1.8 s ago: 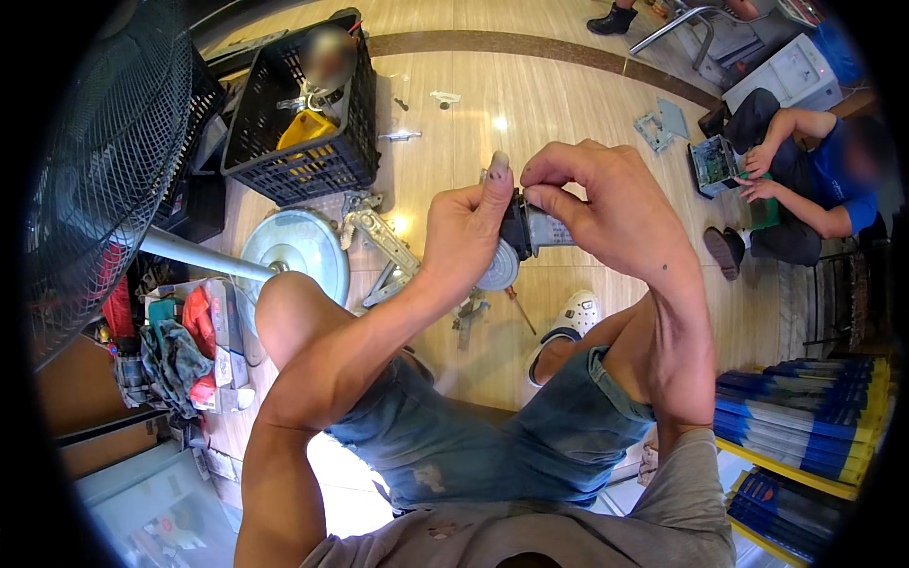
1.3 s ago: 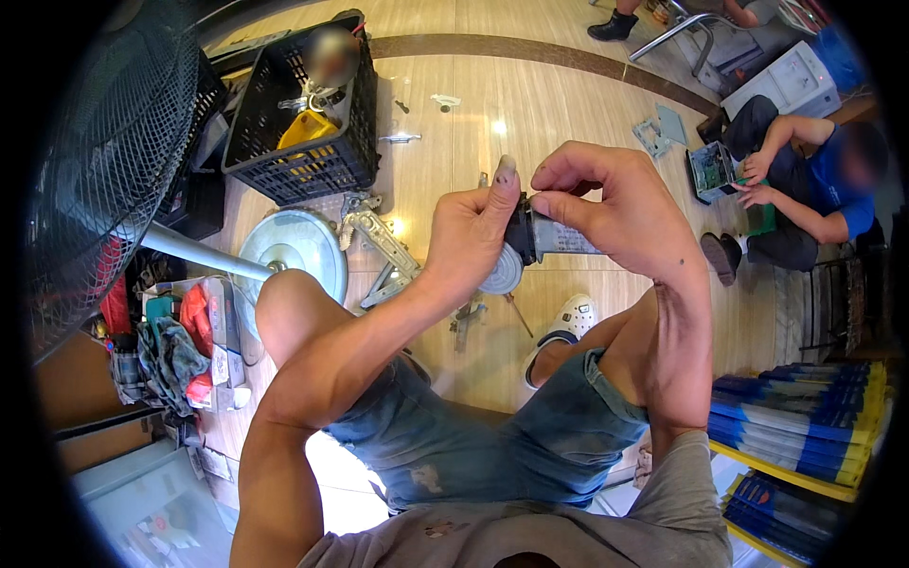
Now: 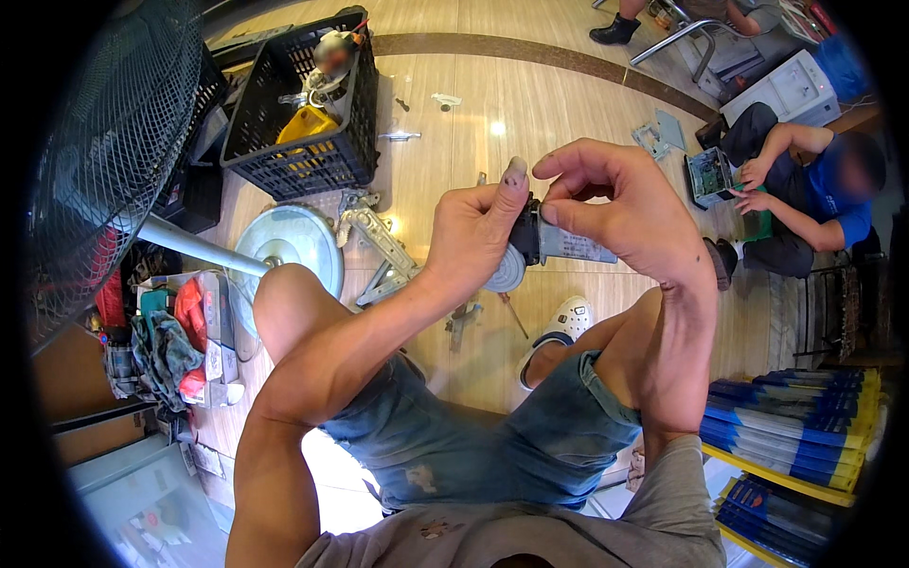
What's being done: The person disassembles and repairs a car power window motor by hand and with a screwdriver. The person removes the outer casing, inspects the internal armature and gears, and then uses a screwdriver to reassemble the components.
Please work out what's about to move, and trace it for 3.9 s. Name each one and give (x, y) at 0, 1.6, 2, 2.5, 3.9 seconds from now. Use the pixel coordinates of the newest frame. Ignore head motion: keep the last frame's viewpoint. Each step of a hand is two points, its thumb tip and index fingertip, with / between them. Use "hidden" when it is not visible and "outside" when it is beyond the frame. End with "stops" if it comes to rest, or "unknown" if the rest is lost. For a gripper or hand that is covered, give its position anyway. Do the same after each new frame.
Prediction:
power window motor: (540, 241) (532, 234) (526, 204) (495, 218) (433, 196)
left hand: (518, 169)/(522, 231) (508, 161)/(521, 226) (516, 145)/(531, 178) (478, 151)/(484, 135) (394, 139)/(433, 170)
right hand: (557, 208)/(544, 180) (546, 198)/(549, 177) (582, 110)/(569, 116) (502, 287)/(506, 290) (485, 310)/(488, 306)

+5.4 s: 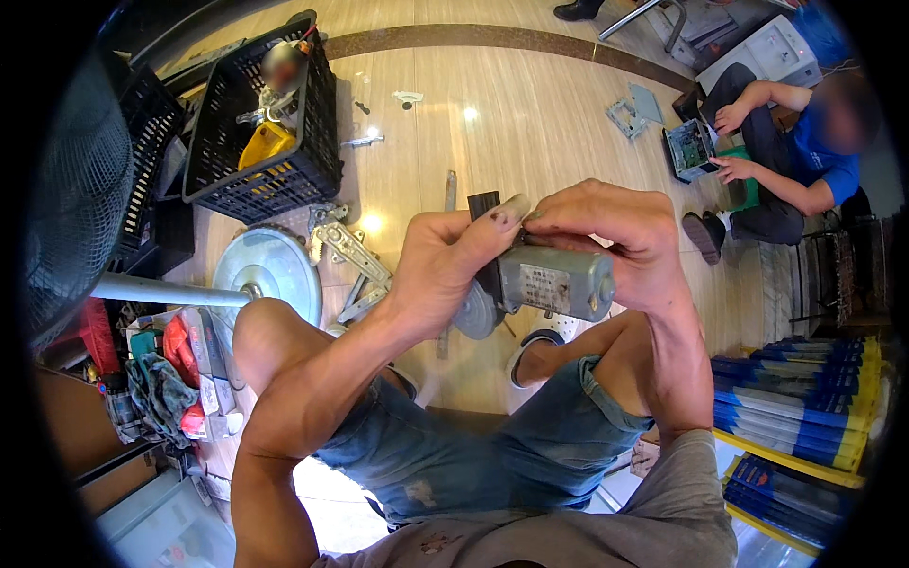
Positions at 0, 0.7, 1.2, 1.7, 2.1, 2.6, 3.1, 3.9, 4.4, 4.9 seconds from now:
power window motor: (528, 278) (523, 281) (486, 274) (495, 280) (488, 275) (470, 273) (466, 268) (458, 260) (452, 255) (446, 254)
left hand: (503, 208)/(516, 249) (501, 215)/(509, 254) (465, 219)/(461, 256) (479, 234)/(473, 257) (475, 240)/(468, 256) (462, 252)/(433, 267) (449, 247)/(427, 257) (452, 241)/(419, 242) (448, 231)/(417, 240) (445, 226)/(416, 238)
right hand: (547, 243)/(538, 221) (545, 253)/(532, 229) (513, 246)/(501, 230) (503, 251)/(496, 244) (496, 251)/(496, 250) (484, 257)/(483, 250) (480, 251)/(475, 240) (473, 238)/(466, 229) (464, 226)/(463, 217) (458, 221)/(462, 215)

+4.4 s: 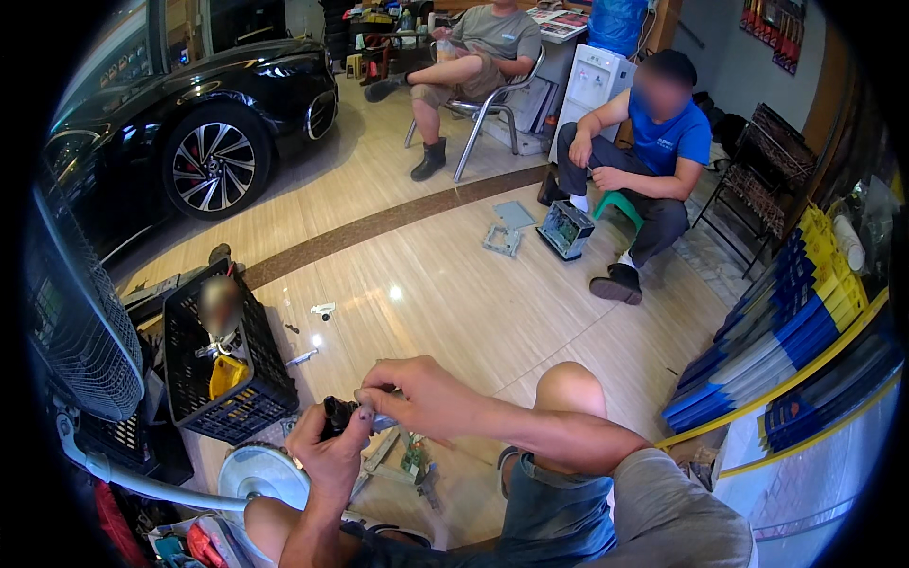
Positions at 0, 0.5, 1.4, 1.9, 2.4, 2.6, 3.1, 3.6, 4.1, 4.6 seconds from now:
left hand: (362, 406)/(347, 419) (358, 404)/(345, 418) (358, 402)/(349, 417) (353, 400)/(346, 415) (358, 403)/(346, 415) (358, 403)/(344, 416) (362, 412)/(338, 423) (380, 419)/(336, 409) (388, 422)/(338, 403) (386, 447)/(335, 411)
right hand: (366, 399)/(367, 394) (360, 398)/(365, 393) (365, 398)/(365, 396) (363, 397)/(360, 391) (360, 393)/(363, 392) (360, 400)/(360, 401) (362, 403)/(359, 405) (366, 401)/(362, 395) (366, 402)/(363, 396) (365, 418)/(360, 406)

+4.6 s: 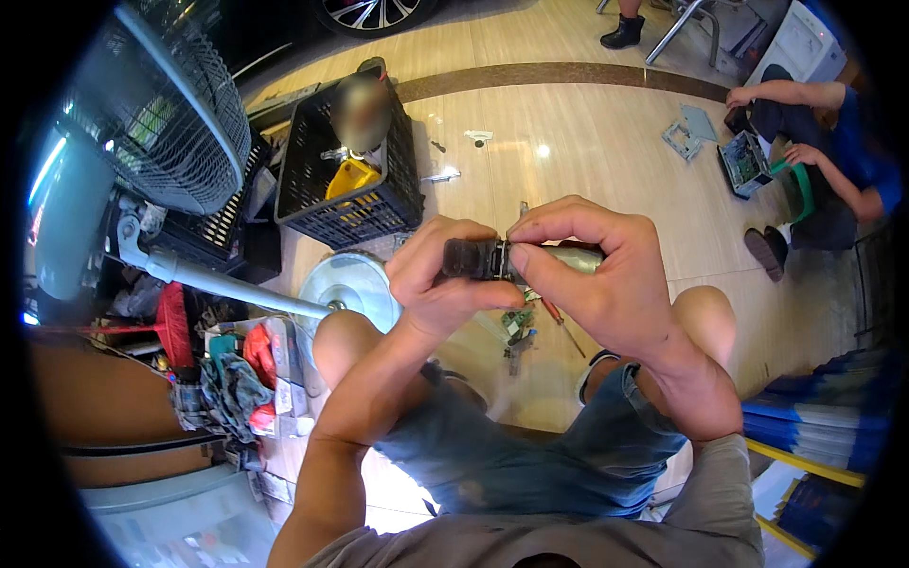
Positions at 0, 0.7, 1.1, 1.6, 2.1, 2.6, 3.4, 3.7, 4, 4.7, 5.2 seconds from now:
power window motor: (508, 261) (513, 255) (515, 249) (516, 255) (525, 257) (542, 249) (520, 234) (531, 252) (548, 252) (562, 255) (570, 245)
red-handled screwdriver: (561, 321) (561, 321) (561, 321) (561, 321) (561, 321) (561, 321) (588, 300) (600, 290) (609, 282) (743, 167) (727, 186)
left hand: (530, 300)/(485, 236) (535, 301)/(493, 233) (536, 282)/(497, 232) (534, 292)/(497, 238) (541, 291)/(510, 237) (545, 271)/(524, 226) (495, 235)/(502, 200) (514, 265)/(518, 220) (527, 270)/(530, 218) (541, 273)/(538, 220) (545, 263)/(544, 210)
right hand: (530, 256)/(526, 239) (535, 244)/(533, 238) (535, 245)/(528, 236) (535, 246)/(526, 241) (537, 234)/(539, 237) (606, 145)/(551, 184) (551, 331)/(564, 317) (558, 319)/(564, 305) (618, 228)/(636, 207) (815, 173)/(834, 108) (795, 176)/(821, 116)

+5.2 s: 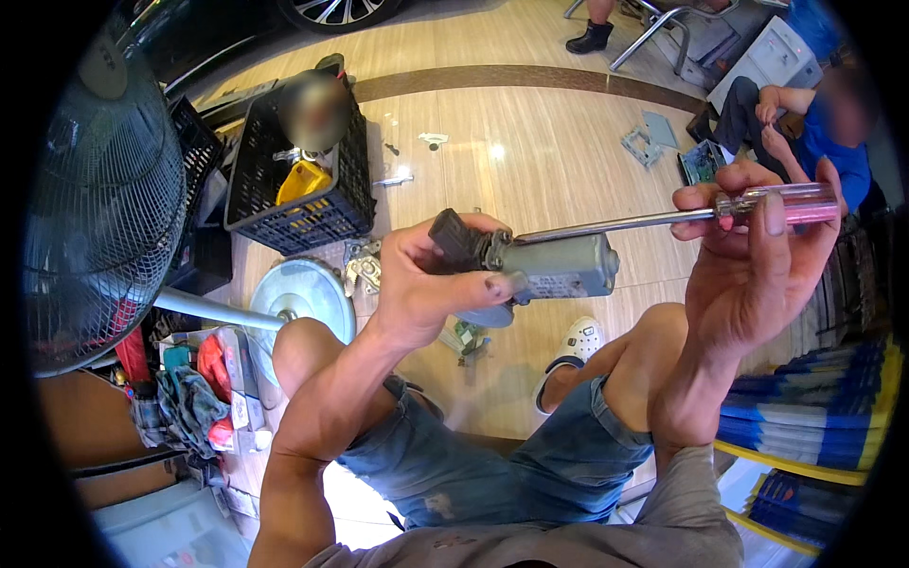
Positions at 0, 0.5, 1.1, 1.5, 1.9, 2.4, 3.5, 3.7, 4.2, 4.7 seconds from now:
power window motor: (528, 267) (523, 267) (523, 271) (522, 271) (520, 270) (522, 269) (513, 263) (509, 271) (503, 264) (499, 264)
red-handled screwdriver: (703, 214) (704, 215) (701, 219) (702, 220) (702, 225) (697, 225) (676, 213) stops
left hand: (501, 287)/(501, 228) (496, 288)/(495, 225) (495, 293)/(494, 231) (494, 293)/(493, 233) (495, 295)/(493, 232) (497, 293)/(496, 235) (494, 291)/(488, 233) (497, 303)/(489, 241) (496, 300)/(484, 238) (485, 296)/(477, 234)
right hand: (777, 208)/(808, 146) (784, 213)/(809, 153) (775, 213)/(807, 157) (773, 222)/(810, 158) (768, 222)/(821, 172) (767, 211)/(822, 162) (744, 215)/(768, 145) (772, 203)/(779, 130) (749, 230)/(785, 144) (750, 228)/(770, 148)

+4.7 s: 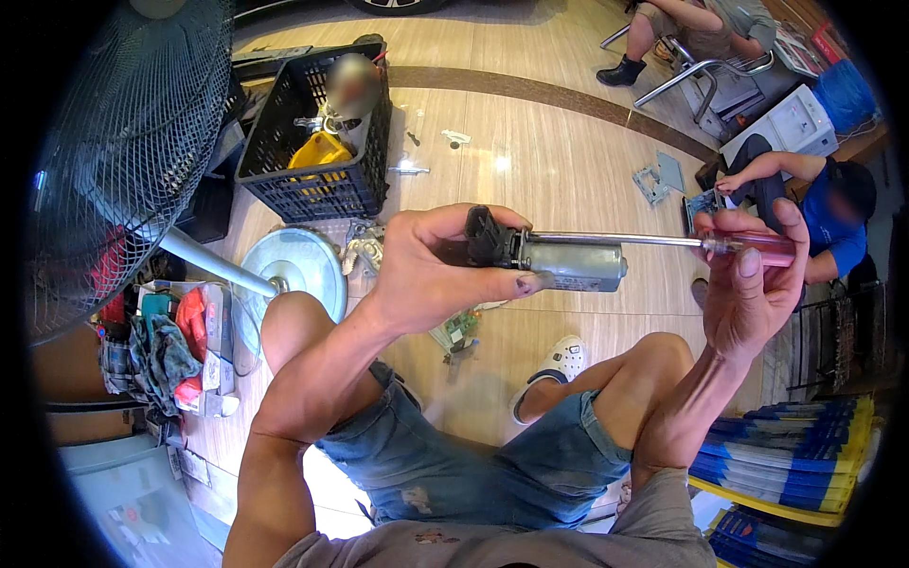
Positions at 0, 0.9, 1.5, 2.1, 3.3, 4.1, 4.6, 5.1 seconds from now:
red-handled screwdriver: (687, 243) (714, 238) (703, 260) (694, 250) (693, 252) (685, 250) (686, 253) (690, 258)
right hand: (760, 262)/(783, 203) (782, 248)/(799, 201) (779, 269)/(805, 223) (775, 256)/(793, 210) (770, 256)/(789, 215) (786, 249)/(800, 200) (768, 256)/(786, 202) (751, 255)/(776, 206)

